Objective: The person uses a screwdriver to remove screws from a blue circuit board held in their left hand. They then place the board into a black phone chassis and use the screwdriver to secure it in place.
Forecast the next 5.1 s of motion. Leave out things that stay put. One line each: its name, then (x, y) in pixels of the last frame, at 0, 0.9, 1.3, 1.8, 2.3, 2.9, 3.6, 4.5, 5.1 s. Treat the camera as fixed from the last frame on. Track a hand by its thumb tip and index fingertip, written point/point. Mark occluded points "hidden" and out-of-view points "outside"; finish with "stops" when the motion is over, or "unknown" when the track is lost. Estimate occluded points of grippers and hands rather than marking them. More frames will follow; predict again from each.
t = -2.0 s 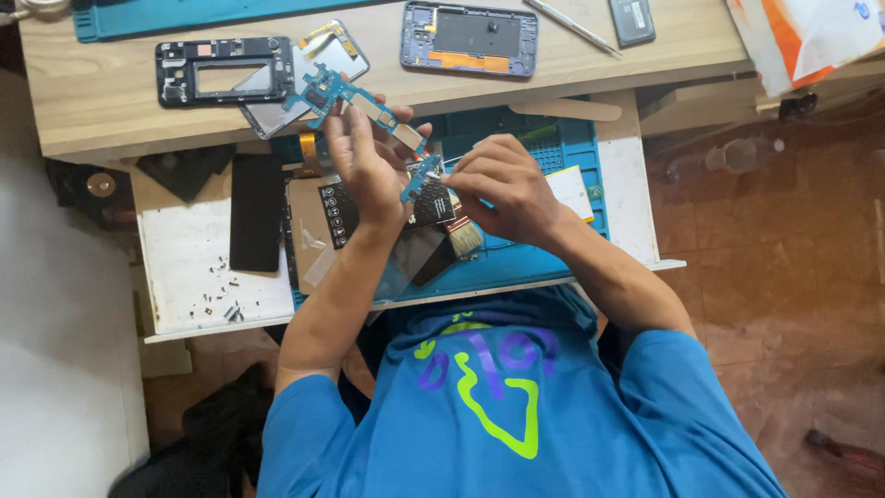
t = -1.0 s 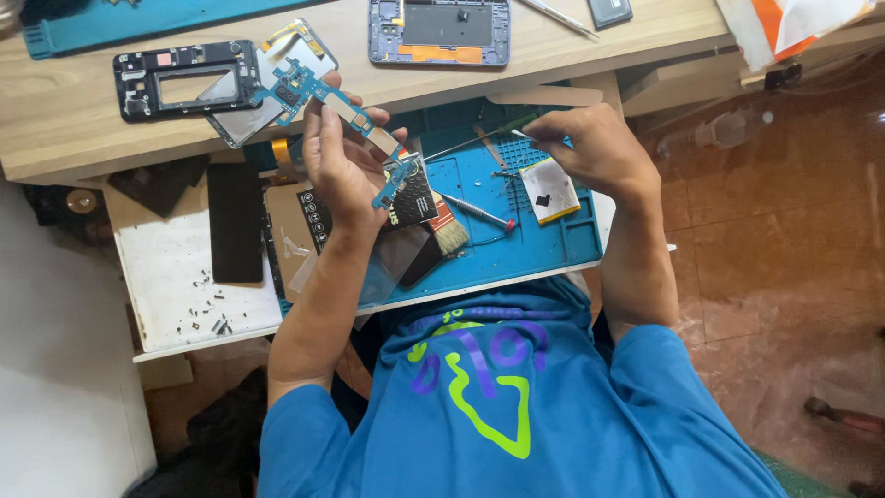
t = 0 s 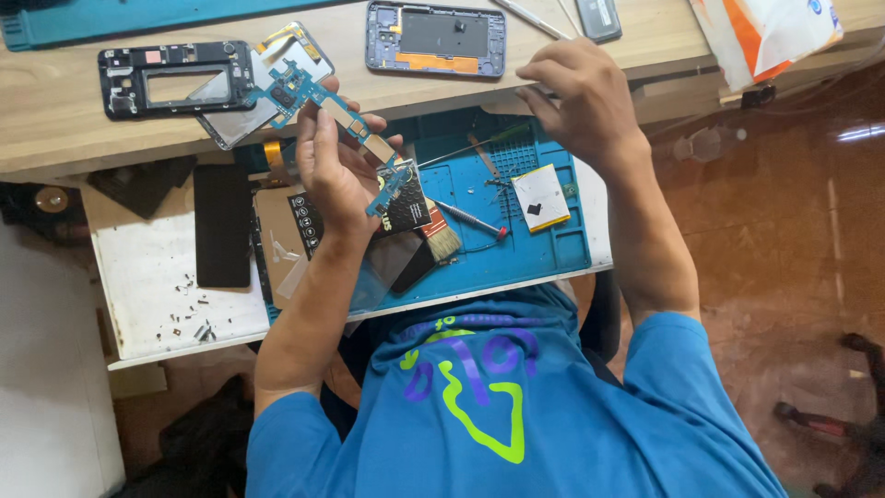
green-handled screwdriver: (477, 147) (477, 147) (477, 147) (477, 147) (477, 147) (477, 147) (477, 147) (477, 147) (476, 184)
right hand: (521, 83)/(524, 68) (503, 150)/(492, 145) (438, 280)/(435, 266) (443, 265)/(438, 245) (454, 142)/(452, 145) (453, 136)/(456, 143) (492, 146)/(466, 133) (525, 180)/(507, 168) (513, 191)/(511, 179)

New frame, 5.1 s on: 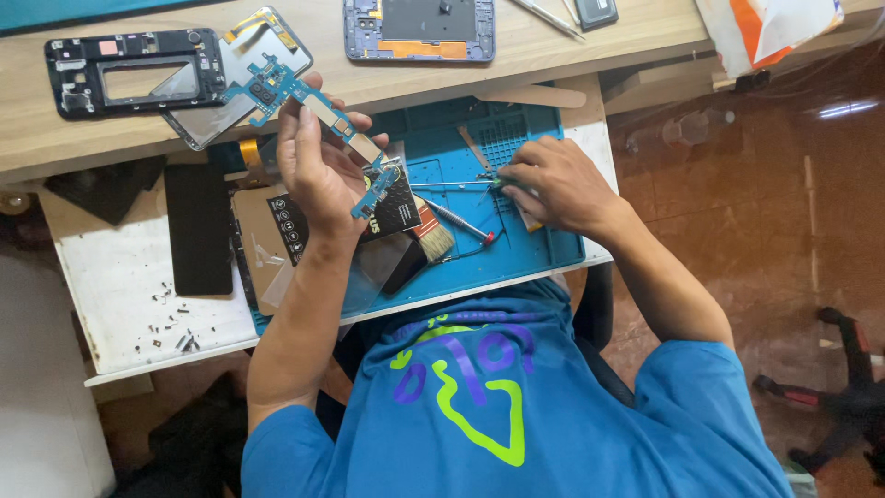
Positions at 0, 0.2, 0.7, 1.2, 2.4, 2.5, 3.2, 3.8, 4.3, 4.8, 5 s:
green-handled screwdriver: (467, 183) (469, 188) (469, 188) (469, 188) (469, 188) (469, 188) (475, 191) (465, 159) (475, 158) stops
silver screwdriver with red cap: (459, 221) (459, 221) (459, 221) (459, 221) (459, 221) (459, 221) (459, 221) (459, 221) (444, 221) (475, 222) (476, 211)
flat metal blade: (473, 147) (473, 147) (470, 152) (466, 176) stops
right hand: (505, 186)/(502, 174) (481, 181)/(482, 133) (477, 201)/(478, 151) (492, 186)/(497, 140) (480, 193)/(487, 150) (482, 190)/(488, 150) (531, 182)/(510, 174) (507, 156)/(503, 137) (446, 235)/(455, 216) (495, 232)/(494, 220) (504, 228)/(490, 207)

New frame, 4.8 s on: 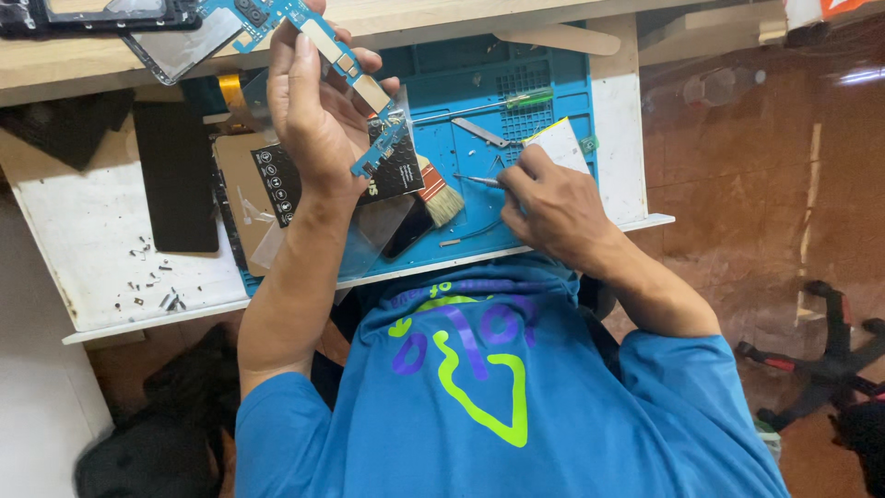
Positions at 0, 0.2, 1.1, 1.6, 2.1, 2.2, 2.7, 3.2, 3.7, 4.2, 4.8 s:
blue circuit board: (326, 46) (330, 46) (332, 45) (335, 50) (339, 50) (340, 50) (339, 50) (339, 47) (341, 49) (347, 52) (351, 49)
silver screwdriver with red cap: (494, 183) (495, 170) (520, 172) (557, 151) (575, 158) (572, 153) (525, 206) (524, 204) (576, 196) (594, 180) (596, 169)
white battery with yellow edges: (557, 152) (557, 152) (557, 152) (560, 161) (568, 189) (569, 190) (557, 194) stops
left hand: (304, 47)/(320, 10) (306, 47)/(322, 8) (309, 49)/(326, 11) (315, 45)/(331, 4) (320, 46)/(337, 8) (320, 46)/(336, 8) (320, 47)/(337, 6) (319, 44)/(336, 6) (325, 46)/(339, 7) (330, 47)/(342, 8) (333, 46)/(349, 9)
right hand: (506, 193)/(506, 180) (516, 189)/(503, 165) (533, 184)/(522, 169) (562, 159)/(549, 120) (559, 180)/(587, 152) (560, 180)/(584, 149) (540, 207)/(523, 169) (541, 207)/(523, 172) (594, 208)/(563, 173) (606, 182)/(588, 153) (604, 177)/(580, 155)

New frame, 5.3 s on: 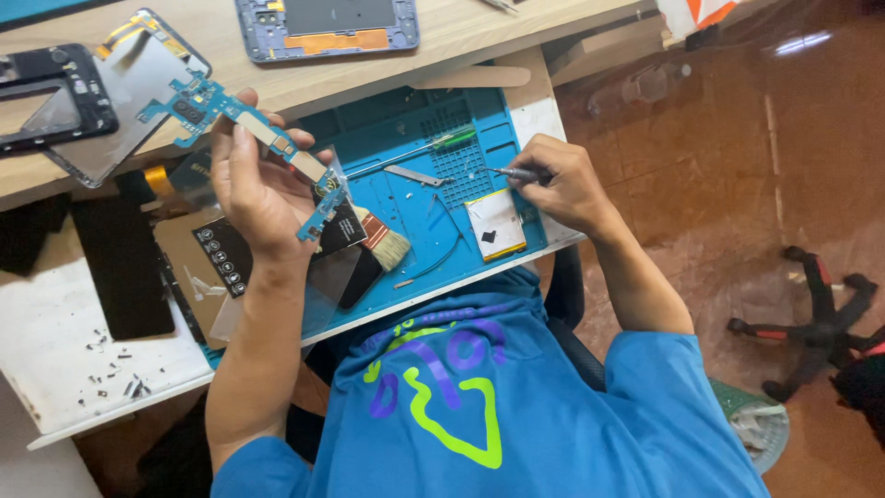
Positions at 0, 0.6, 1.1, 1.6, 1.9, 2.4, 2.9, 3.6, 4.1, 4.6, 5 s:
blue circuit board: (263, 133) (259, 135) (264, 131) (245, 129) (246, 131) (260, 132) (271, 133) (341, 149) (350, 154) (354, 157) (346, 159)
silver screwdriver with red cap: (519, 173) (412, 139) (405, 156) (405, 156) (405, 156) (405, 156) (405, 156) (405, 156) (405, 156) (405, 156) hidden
small black camera module: hidden outside outside outside outside hidden hidden (349, 91) (362, 89) (350, 97) (317, 109)
left hand: (244, 131)/(253, 95) (235, 131)/(243, 92) (242, 129)/(249, 88) (227, 132)/(234, 91) (228, 132)/(236, 92) (238, 129)/(247, 90) (251, 132)/(261, 92) (324, 147)/(342, 113) (334, 151)/(357, 127) (340, 154)/(360, 129) (344, 151)/(342, 113)
right hand: (512, 178)/(509, 173) (434, 137)/(422, 124) (402, 56)/(395, 48) outside outside outside outside (354, 90)/(355, 90) (373, 90)/(375, 88) (354, 104)/(333, 70) (329, 103)/(313, 81)

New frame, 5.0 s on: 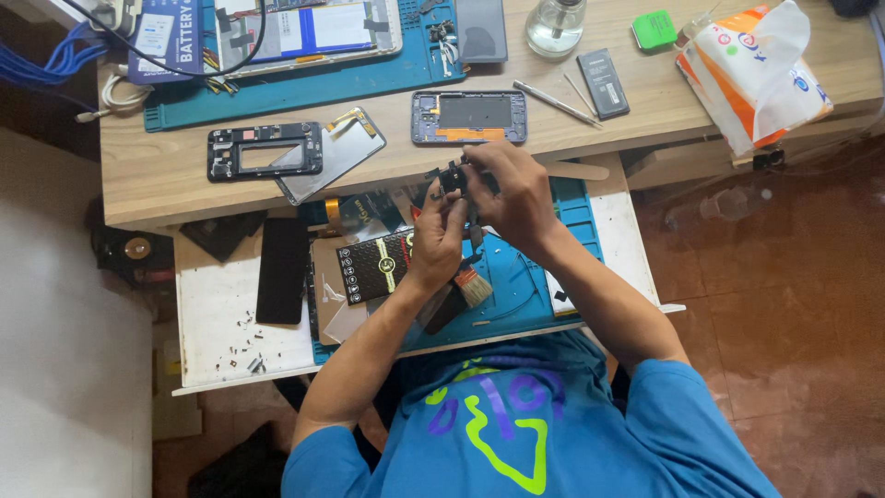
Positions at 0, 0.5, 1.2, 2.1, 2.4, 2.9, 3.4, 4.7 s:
blue circuit board: (466, 205) (463, 201) (459, 198) (450, 232) (451, 234) (458, 237) (461, 236) (510, 143)
left hand: (464, 201)/(468, 176) (462, 205)/(461, 172) (460, 200)/(465, 174) (437, 188)/(452, 203) (443, 193)/(453, 211) (450, 193)/(463, 209) (442, 196)/(461, 204) (462, 207)/(472, 206)
right hand: (466, 164)/(461, 149) (461, 171)/(456, 166) (458, 191)/(450, 168) (485, 221)/(445, 189) (499, 188)/(451, 188) (458, 201)/(456, 198) (462, 199)/(463, 200) (514, 156)/(516, 157)

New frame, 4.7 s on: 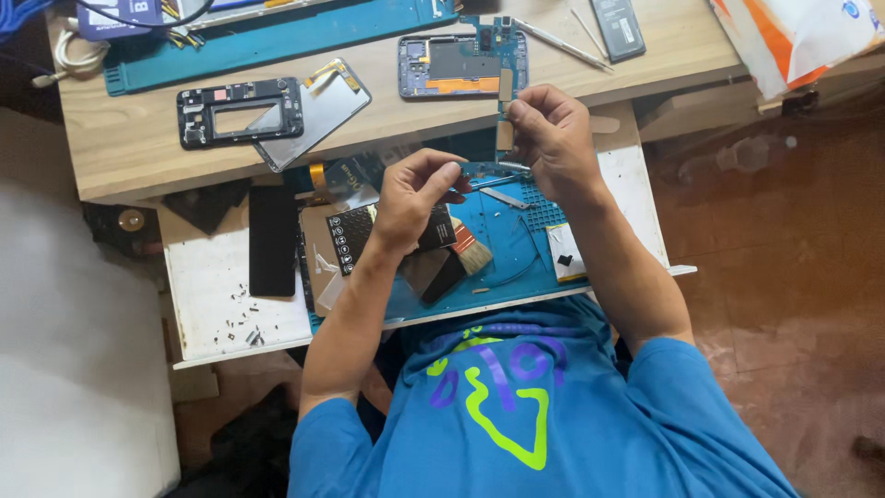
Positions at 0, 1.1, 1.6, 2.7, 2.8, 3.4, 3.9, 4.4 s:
blue circuit board: (506, 91) (651, 44) (718, 27) (713, 34) (694, 37) (608, 53) (547, 99) (516, 109)
dark phone chassis with orange strip: (460, 65) (460, 65) (476, 61) (468, 59) (466, 60) (446, 64) (480, 131) (467, 96)
left hand: (454, 167)/(466, 165) outside (483, 62)/(479, 66) (451, 89)/(431, 32) (437, 101)/(417, 32) (420, 98)/(398, 35) (432, 165)/(424, 60) (433, 99)/(435, 51)
right hand: (512, 106)/(514, 107) (657, 64)/(653, 74) (717, 51)/(706, 63) (713, 57)/(710, 67) (697, 57)/(692, 69) (618, 70)/(616, 74) (564, 112)/(563, 114) (530, 117)/(526, 119)

